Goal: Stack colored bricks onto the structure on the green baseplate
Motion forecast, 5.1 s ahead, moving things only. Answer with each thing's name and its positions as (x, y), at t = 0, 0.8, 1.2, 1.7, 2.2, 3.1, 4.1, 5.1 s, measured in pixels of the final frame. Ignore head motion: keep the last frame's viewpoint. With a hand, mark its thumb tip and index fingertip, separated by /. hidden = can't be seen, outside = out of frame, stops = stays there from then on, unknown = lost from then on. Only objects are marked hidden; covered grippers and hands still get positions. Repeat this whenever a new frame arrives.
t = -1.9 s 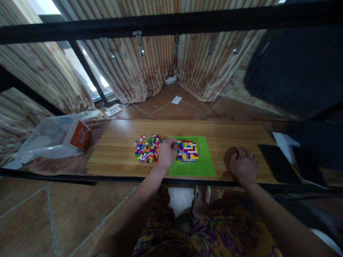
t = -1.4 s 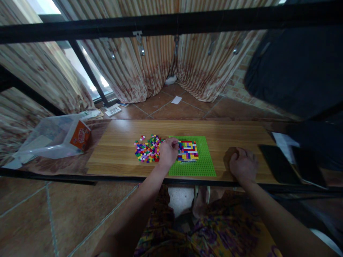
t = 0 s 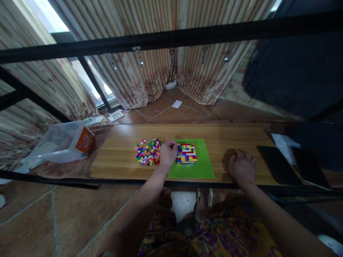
left hand: (176, 145)/(178, 147) (153, 166)/(157, 161) (160, 160)/(163, 159) (150, 148)/(151, 144) (157, 144)/(159, 144) (179, 151)/(177, 151) (177, 150)/(180, 150) (154, 160)/(157, 158)

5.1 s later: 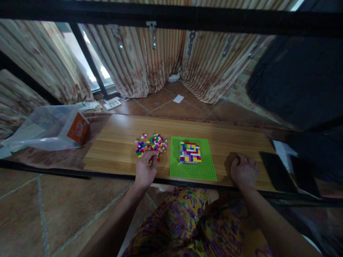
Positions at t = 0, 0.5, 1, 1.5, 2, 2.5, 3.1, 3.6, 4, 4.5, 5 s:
left hand: (156, 157)/(159, 156) (157, 162)/(159, 160) (159, 158)/(160, 157) (179, 150)/(181, 152) (183, 149)/(183, 150) (183, 149)/(182, 148) (151, 150)/(151, 151) (152, 161)/(155, 157) (139, 165)/(141, 159) (142, 161)/(142, 156) (145, 161)/(143, 161)

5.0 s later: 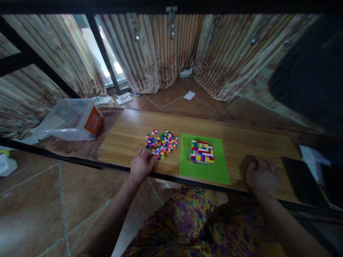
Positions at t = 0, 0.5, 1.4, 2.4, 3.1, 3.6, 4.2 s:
left hand: (155, 156)/(152, 156) (155, 157)/(152, 157) (162, 153)/(160, 150) (166, 148)/(166, 146) (169, 148)/(169, 146) stops

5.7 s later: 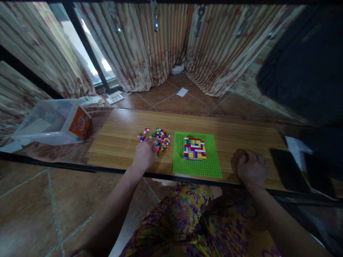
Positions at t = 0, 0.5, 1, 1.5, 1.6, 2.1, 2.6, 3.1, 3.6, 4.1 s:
small green toy brick: hidden hidden (180, 144) (187, 146) (187, 146) (185, 142) (186, 143) hidden hidden hidden
left hand: (154, 144)/(158, 140) (158, 144)/(159, 141) (179, 148)/(182, 147) (186, 148)/(189, 148) (186, 148)/(189, 147) (185, 145)/(185, 143) (187, 145)/(185, 141) (167, 148)/(170, 147) (162, 152)/(165, 152) (184, 151)/(188, 151)

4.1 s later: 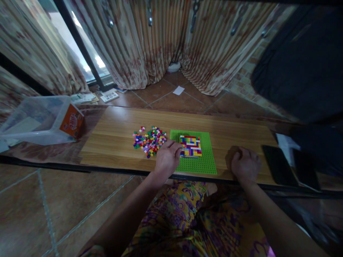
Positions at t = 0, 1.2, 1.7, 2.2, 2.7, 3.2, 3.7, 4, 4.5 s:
left hand: (180, 149)/(184, 149) (180, 146)/(180, 142) (184, 146)/(181, 141) (174, 142)/(173, 140) (155, 145)/(159, 146) (178, 149)/(182, 149) (178, 149)/(182, 149) (178, 147)/(180, 147) (181, 145)/(181, 146)

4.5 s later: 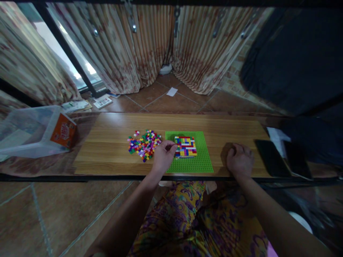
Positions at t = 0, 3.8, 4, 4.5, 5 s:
right hand: (232, 150)/(233, 145) (302, 154)/(276, 133) (245, 138)/(234, 135) (226, 153)/(220, 147) (216, 155)/(209, 150)

